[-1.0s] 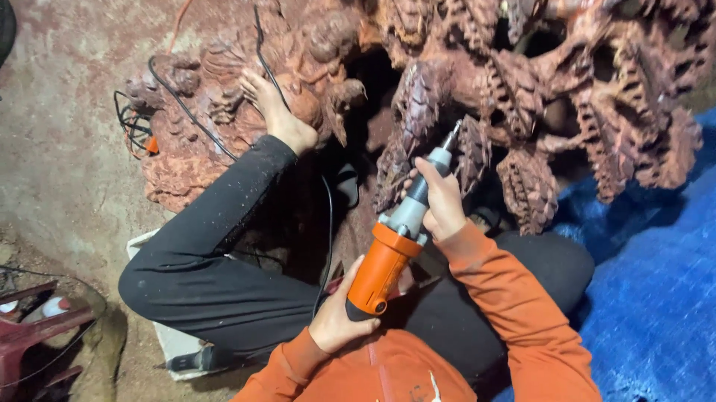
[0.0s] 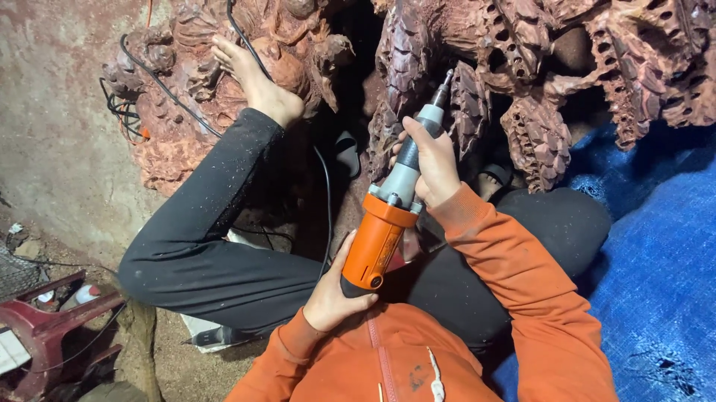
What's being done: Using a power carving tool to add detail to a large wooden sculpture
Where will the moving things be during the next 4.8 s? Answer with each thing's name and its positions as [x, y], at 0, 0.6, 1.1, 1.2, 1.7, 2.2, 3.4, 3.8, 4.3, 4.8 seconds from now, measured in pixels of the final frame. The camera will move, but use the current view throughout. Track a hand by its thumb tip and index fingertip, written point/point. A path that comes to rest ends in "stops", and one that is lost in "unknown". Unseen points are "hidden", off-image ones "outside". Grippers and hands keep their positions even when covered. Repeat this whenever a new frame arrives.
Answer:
orange and grey power carving tool: [392, 207] [389, 205] [391, 208] [391, 207] [389, 208] [379, 204] [389, 142] [387, 165] [361, 232] [353, 238]
left hand: [373, 300]/[355, 233] [364, 301]/[348, 232] [372, 302]/[352, 234] [372, 303]/[353, 235] [364, 304]/[348, 236] [343, 306]/[334, 229] [340, 259]/[346, 138] [344, 284]/[338, 178] [329, 328]/[323, 253] [331, 319]/[322, 256]
right hand: [409, 122]/[411, 126] [411, 128]/[413, 114] [406, 129]/[410, 119] [406, 128]/[412, 120] [409, 132]/[411, 120] [413, 124]/[411, 124] [449, 70]/[444, 77] [438, 81]/[435, 85] [398, 144]/[391, 149] [386, 167]/[379, 167]

